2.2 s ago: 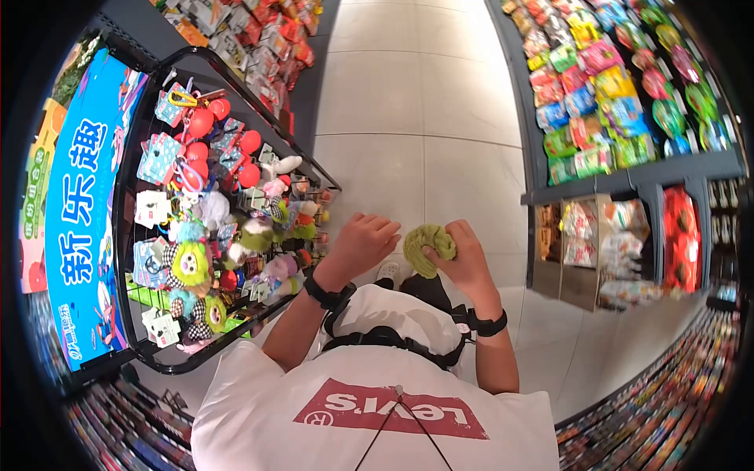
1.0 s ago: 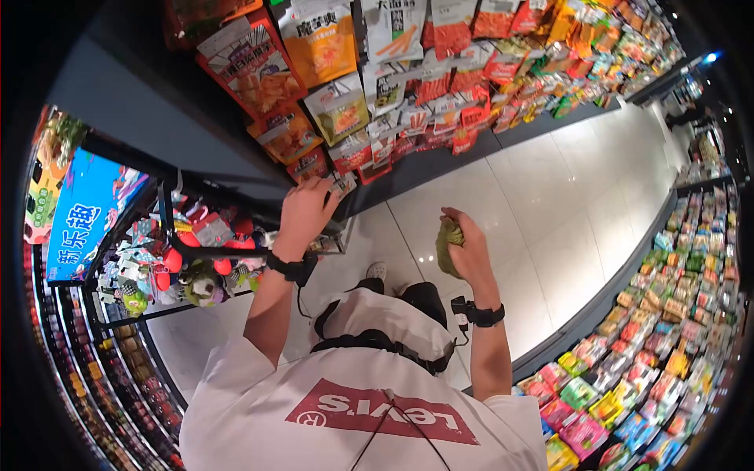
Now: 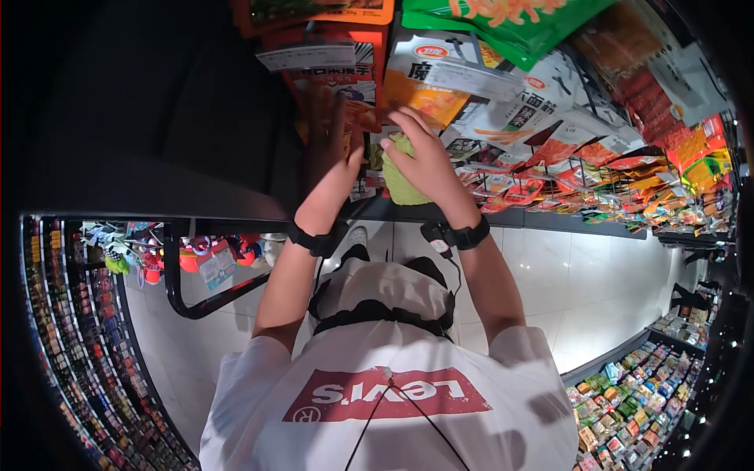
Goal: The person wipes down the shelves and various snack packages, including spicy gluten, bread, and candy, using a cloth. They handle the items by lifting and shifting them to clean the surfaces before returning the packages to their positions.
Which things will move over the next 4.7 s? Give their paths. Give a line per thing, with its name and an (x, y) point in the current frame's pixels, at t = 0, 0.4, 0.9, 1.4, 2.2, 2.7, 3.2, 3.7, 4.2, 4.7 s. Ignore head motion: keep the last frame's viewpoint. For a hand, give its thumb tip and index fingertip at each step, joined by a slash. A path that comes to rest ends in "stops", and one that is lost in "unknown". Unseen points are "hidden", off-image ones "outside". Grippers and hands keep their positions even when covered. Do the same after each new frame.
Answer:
green cloth: (403, 172) (386, 167) (456, 165) (468, 152) (509, 189) (536, 175) (529, 168) (580, 191) (576, 185) (582, 188)
dark red konjac snack packet: (335, 80) (319, 86) (333, 84) (322, 89) (322, 89) (322, 89) (322, 89) hidden hidden hidden
white and red spicy gluten strips packet: (568, 139) (568, 139) (568, 139) (568, 139) (568, 139) (568, 139) (568, 139) (559, 131) (551, 122) (555, 124)
left hand: (357, 138)/(345, 95) (352, 132)/(332, 94) (376, 128)/(363, 101) (403, 102)/(389, 91) (432, 142)/(430, 127) (494, 123)/(481, 110) (495, 122)/(480, 117) (533, 153)/(523, 142) (547, 141)/(541, 130) (545, 138)/(538, 126)
right hand: (385, 142)/(393, 118) (370, 143)/(364, 111) (450, 118)/(460, 104) (465, 105)/(477, 101) (509, 156)/(517, 144) (538, 141)/(543, 131) (536, 130)/(537, 126) (585, 160)/(588, 157) (575, 156)/(575, 148) (581, 160)/(582, 154)

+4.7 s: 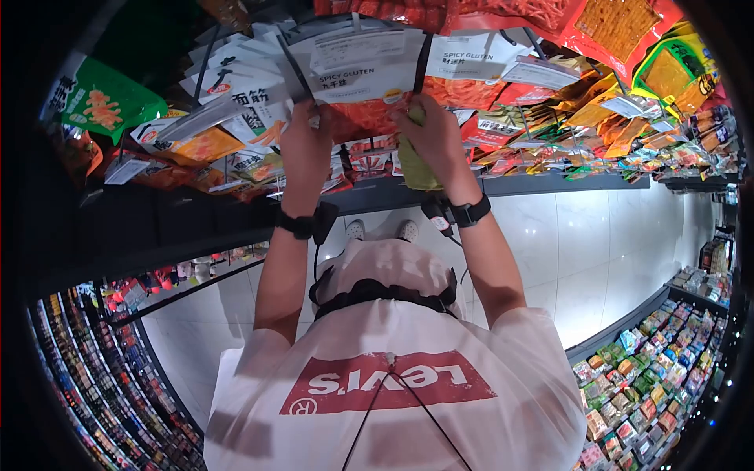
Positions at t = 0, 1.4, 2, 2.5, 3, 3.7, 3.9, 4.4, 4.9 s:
green cloth: (417, 151) (502, 135) (549, 147) (563, 142) (570, 148) (613, 155) (613, 151) (610, 153) (613, 160)
white and red spicy gluten strips packet: (362, 82) (340, 100) stops
white and orange spicy gluten slices packet: (469, 71) (467, 73) (486, 71) (486, 71) (486, 71) hidden hidden hidden hidden
left hand: (325, 113)/(312, 103) (433, 85)/(418, 89) (480, 105)/(474, 91) (513, 89)/(503, 79) (516, 89)/(506, 86) (592, 113)/(580, 102) (588, 105)/(581, 103) (581, 96)/(572, 95) (582, 98)/(572, 95)
right hand: (395, 114)/(409, 103) (492, 96)/(498, 85) (548, 111)/(555, 103) (560, 111)/(567, 94) (567, 120)/(574, 105) (612, 127)/(620, 109) (613, 122)/(617, 104) (608, 126)/(618, 108) (614, 133)/(625, 112)

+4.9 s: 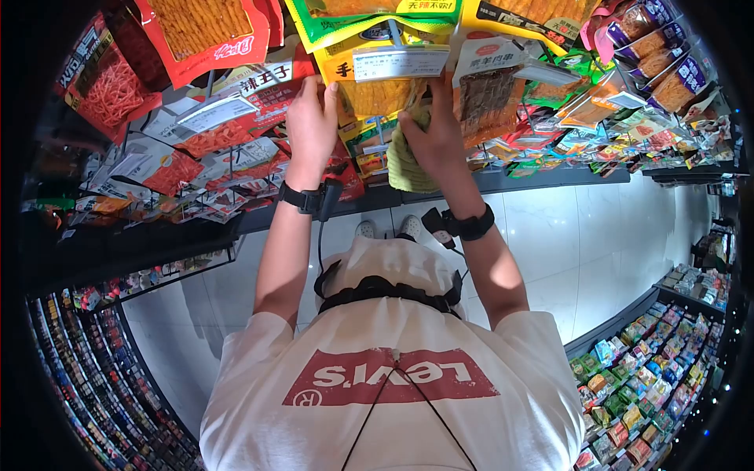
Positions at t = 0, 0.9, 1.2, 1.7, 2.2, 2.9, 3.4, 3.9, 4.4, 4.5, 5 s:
green cloth: (409, 154) (518, 141) (510, 138) (502, 135) (522, 129) (518, 127) (530, 140) (585, 149) (576, 138) stops
white and orange skewer snack packet: (488, 87) (470, 84) (469, 79) (467, 76) (470, 79) (465, 78) (474, 81) (461, 83) stops
left hand: (334, 85)/(325, 87) (463, 113)/(442, 101) (452, 96)/(437, 85) (448, 89)/(434, 76) (454, 79)/(439, 76) (446, 74)/(433, 73) (458, 84)/(436, 68) (542, 108)/(531, 95) (537, 90)/(528, 86) (533, 88)/(526, 86) (539, 92)/(530, 94)
right hand: (402, 112)/(431, 73) (512, 104)/(524, 92) (500, 102)/(511, 95) (491, 98)/(503, 101) (516, 90)/(523, 87) (513, 85)/(518, 87) (527, 103)/(532, 101) (582, 118)/(583, 102) (577, 104)/(580, 91) (580, 104)/(582, 91) (582, 101)/(582, 101)

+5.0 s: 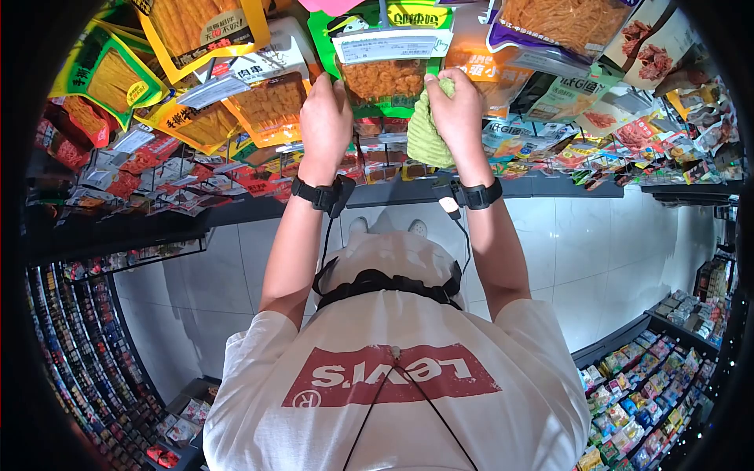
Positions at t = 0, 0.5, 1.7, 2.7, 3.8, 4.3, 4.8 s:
green cloth: (429, 127) (436, 133) (517, 139) (588, 145) (597, 153) (622, 158) (624, 152)
bright green snack packet: (383, 61) (382, 58) (370, 70) stops
white fish snack packet: (603, 114) (603, 114) (603, 114) (603, 114) (603, 114) (605, 101) (604, 99)
left hand: (340, 83)/(334, 88) (345, 84)/(331, 82) (457, 82)/(436, 74) (555, 105)/(539, 97) (555, 109)/(538, 84) (606, 124)/(600, 106) (601, 112)/(594, 95)
right hand: (427, 76)/(439, 77) (433, 83)/(444, 79) (514, 99)/(525, 83) (583, 112)/(593, 103) (597, 121)/(602, 117) (623, 128)/(630, 124) (626, 121)/(626, 119)

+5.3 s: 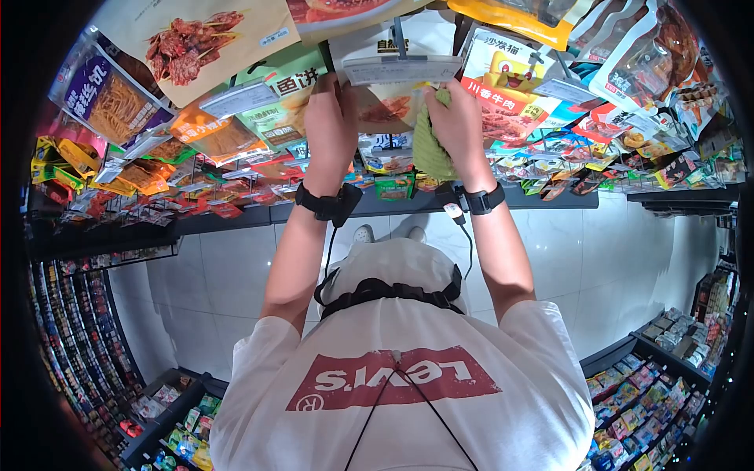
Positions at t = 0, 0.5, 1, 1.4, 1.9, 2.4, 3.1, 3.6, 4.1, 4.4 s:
green cloth: (431, 139) (436, 145) (435, 144) (438, 149) (522, 176) (540, 163) (534, 151) (545, 159) (580, 176) (598, 170)
red and white beef snack packet: (504, 89) (504, 89) (504, 89) (504, 89) (500, 87) (488, 91) (484, 88) (492, 88) (485, 103) (485, 103)
left hand: (352, 88)/(340, 77) (354, 95)/(339, 84) (348, 99)/(340, 92) (353, 100)/(338, 93) (449, 123)/(438, 106) (478, 99)/(461, 79) (473, 94)/(461, 80) (485, 106)/(470, 85) (546, 145)/(543, 131) (565, 136)/(557, 118)
right hand: (425, 90)/(437, 84) (430, 95)/(445, 86) (430, 95)/(445, 86) (437, 100)/(453, 90) (533, 131)/(546, 126) (536, 120)/(541, 117) (532, 105)/(535, 104) (545, 114)/(553, 108) (581, 140)/(585, 134) (597, 136)/(598, 127)

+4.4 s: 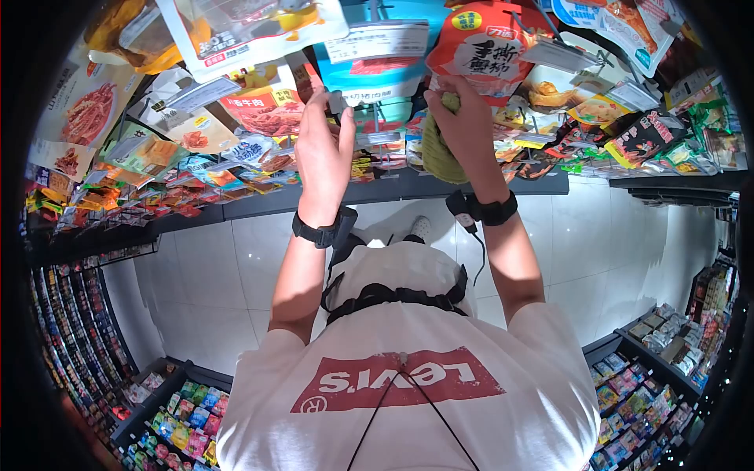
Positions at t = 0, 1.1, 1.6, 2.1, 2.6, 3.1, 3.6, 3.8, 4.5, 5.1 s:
green cloth: (442, 144) (435, 132) (435, 135) (439, 133) (492, 157) (518, 142) (516, 143) (517, 145) (557, 160) (587, 149)
left hand: (348, 111)/(329, 93) (338, 91)/(326, 86) (343, 91)/(332, 88) (352, 99)/(336, 90) (423, 119)/(413, 104) (460, 89)/(442, 84) (444, 84)/(430, 78) (438, 82)/(425, 75) (481, 110)/(465, 99) (537, 86)/(525, 71)
right hand: (427, 96)/(440, 83) (419, 84)/(432, 78) (422, 87)/(433, 86) (429, 85)/(441, 72) (495, 110)/(503, 103) (511, 101)/(521, 84) (509, 100)/(517, 82) (509, 102)/(514, 86) (559, 120)/(563, 109) (588, 111)/(589, 100)

